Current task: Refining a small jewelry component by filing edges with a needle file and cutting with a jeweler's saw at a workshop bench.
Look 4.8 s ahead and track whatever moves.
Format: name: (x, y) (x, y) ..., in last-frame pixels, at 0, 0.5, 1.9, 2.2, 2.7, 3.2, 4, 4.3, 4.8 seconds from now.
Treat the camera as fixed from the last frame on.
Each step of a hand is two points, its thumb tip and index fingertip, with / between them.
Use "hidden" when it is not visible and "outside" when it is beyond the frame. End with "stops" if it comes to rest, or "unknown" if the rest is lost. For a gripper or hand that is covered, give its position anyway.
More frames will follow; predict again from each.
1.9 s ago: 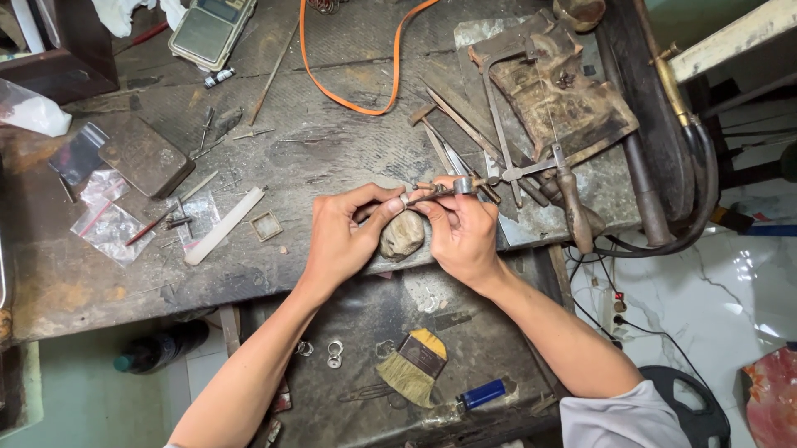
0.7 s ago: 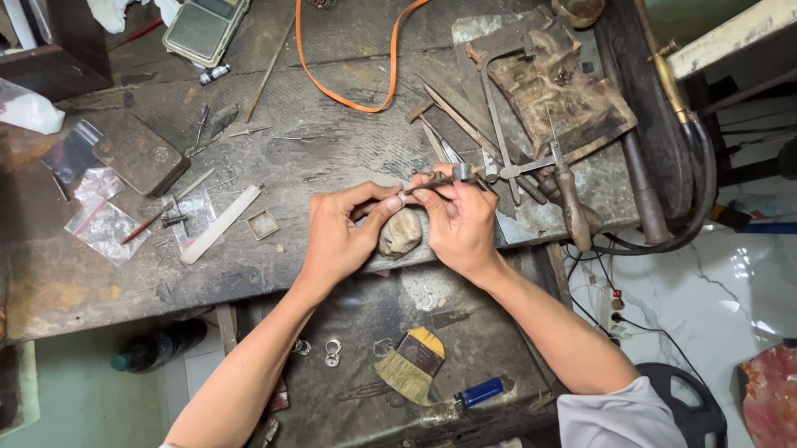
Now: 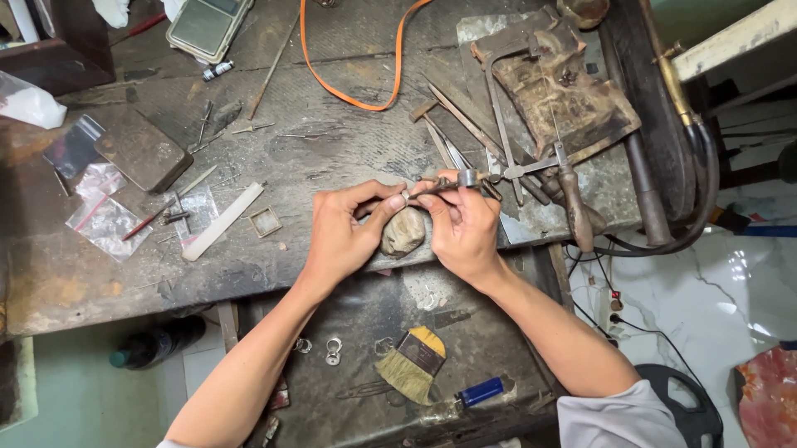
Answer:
jeweler's saw with wooden handle: (532, 134) (532, 134) (532, 134) (532, 134) (539, 139) (582, 188) (457, 241) (450, 237) (465, 242)
metal spring divider compass: (450, 184) (448, 182) (441, 164) stops
small silver jewelry piece: (406, 195) (408, 196) (399, 196) (398, 197) (402, 203) (399, 205) (403, 207) (397, 205) (388, 210)
left hand: (402, 197)/(408, 197) (403, 197)/(409, 197) (402, 208)/(390, 170) (400, 210)/(388, 170) (406, 217)/(394, 173) (402, 218)/(393, 179) (402, 214)/(401, 201) (396, 214)/(398, 197) (370, 219)/(376, 218)
right hand: (423, 189)/(425, 182) (428, 192)/(428, 183) (450, 195)/(460, 154) (495, 195)/(508, 166) (571, 199)/(582, 176) (584, 295)/(610, 240) (444, 319)/(454, 277) (445, 311)/(443, 280) (455, 319)/(461, 289)

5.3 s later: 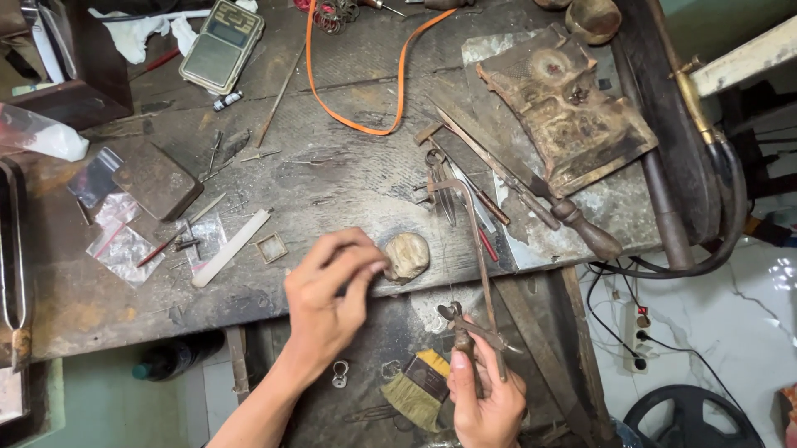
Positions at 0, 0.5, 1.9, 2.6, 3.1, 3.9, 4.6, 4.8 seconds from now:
jeweler's saw with wooden handle: (473, 279) (467, 279) (407, 266) (408, 265) (404, 266) (402, 265) (399, 264) (394, 265)
small silver jewelry piece: (380, 249) (373, 254) (385, 267) stops
left hand: (374, 259)/(384, 262) (382, 259)/(373, 245) (379, 270)/(382, 265) (376, 269)/(380, 262) (377, 270)/(377, 270) stops
right hand: (460, 358)/(470, 323) (455, 359)/(463, 323) (413, 344)/(413, 314) (413, 343)/(412, 316) (409, 343)/(407, 316) (406, 343)/(404, 318) (403, 344)/(404, 319) (400, 345)/(401, 325)

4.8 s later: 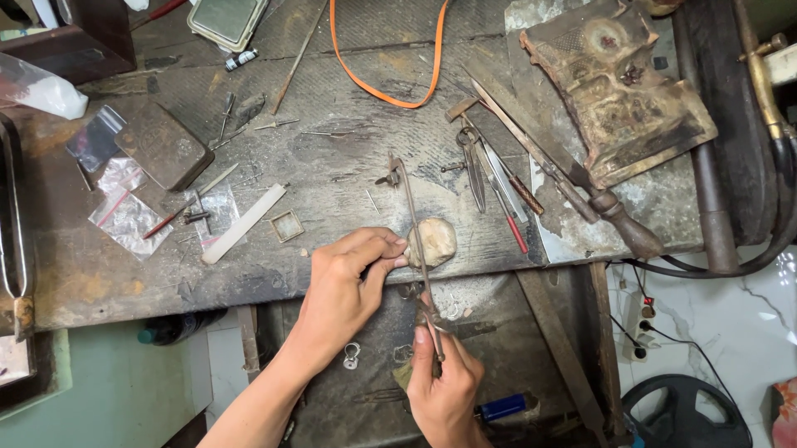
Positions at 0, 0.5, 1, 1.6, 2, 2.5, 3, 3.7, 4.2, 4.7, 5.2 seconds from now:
jeweler's saw with wooden handle: (420, 251) (412, 256) (414, 260) (426, 297) (429, 251) (411, 253) (419, 275) (428, 249) (428, 249) (432, 289) (429, 252)
right hand: (421, 335)/(422, 313) (420, 335)/(424, 309) (420, 341)/(424, 324) (428, 373)/(433, 346) (428, 337)/(427, 313) (421, 332)/(423, 305) (428, 358)/(427, 343) (429, 337)/(428, 312) (429, 335)/(426, 311) (432, 365)/(430, 342) (431, 341)/(428, 316)

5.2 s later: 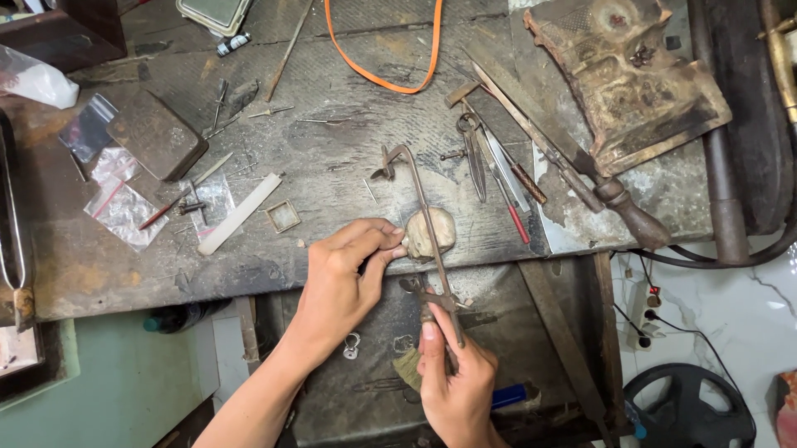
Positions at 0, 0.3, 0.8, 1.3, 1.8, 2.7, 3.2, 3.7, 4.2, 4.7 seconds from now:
jeweler's saw with wooden handle: (428, 243) (428, 243) (435, 287) (429, 240) (428, 250) (431, 241) (430, 252) (442, 273) (427, 239) (430, 262)
right hand: (429, 333)/(427, 308) (428, 333)/(425, 308) (431, 366)/(429, 343) (431, 329)/(428, 305) (430, 340)/(429, 312) (430, 331)/(429, 305) (428, 342)/(426, 315) (436, 359)/(435, 331) (431, 328)/(428, 302) (430, 349)/(429, 324)

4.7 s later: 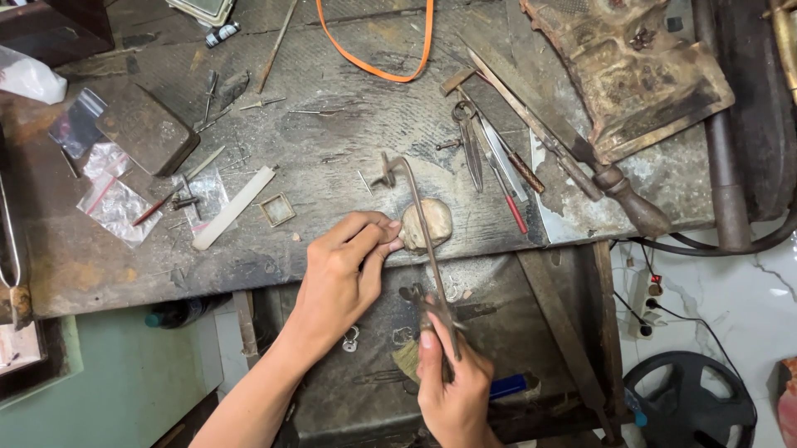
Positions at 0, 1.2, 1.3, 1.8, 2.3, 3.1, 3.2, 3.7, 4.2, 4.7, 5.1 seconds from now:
jeweler's saw with wooden handle: (427, 253) (421, 234) (425, 246) (433, 251) (427, 227) (426, 256) (429, 272) (423, 233) (419, 230) (427, 270) (433, 244)
right hand: (427, 340)/(426, 315) (428, 324)/(425, 299) (427, 333)/(424, 310) (432, 340)/(431, 314) (428, 319)/(427, 294) (426, 341)/(425, 314) (427, 356)/(426, 328) (428, 322)/(427, 295) (429, 319)/(426, 292) (427, 354)/(428, 326) (434, 334)/(433, 309)

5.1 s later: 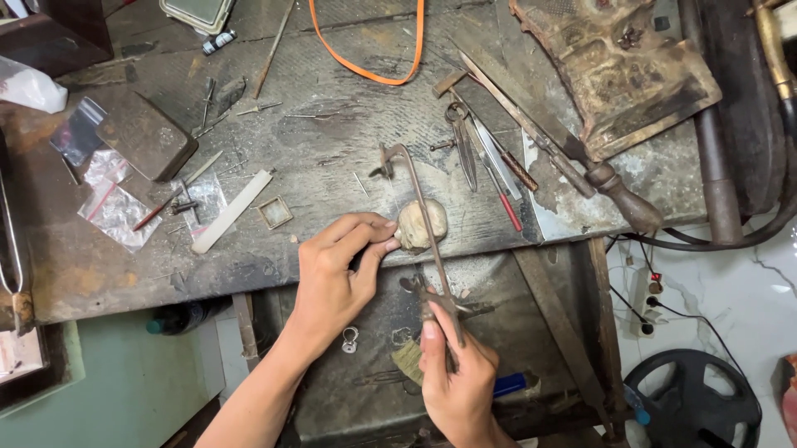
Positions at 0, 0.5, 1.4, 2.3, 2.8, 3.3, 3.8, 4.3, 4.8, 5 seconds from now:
jeweler's saw with wooden handle: (428, 243) (416, 229) (420, 230) (424, 264) (420, 234) (413, 228) (428, 278) (416, 225) (416, 236) (425, 269)
right hand: (430, 331)/(429, 307) (422, 318)/(421, 292) (424, 320)/(423, 294) (424, 347)/(422, 323) (425, 324)/(424, 298) (422, 318)/(420, 290) (428, 360)/(428, 334) (422, 316)/(422, 288) (424, 326)/(422, 299) (426, 353)/(425, 325)

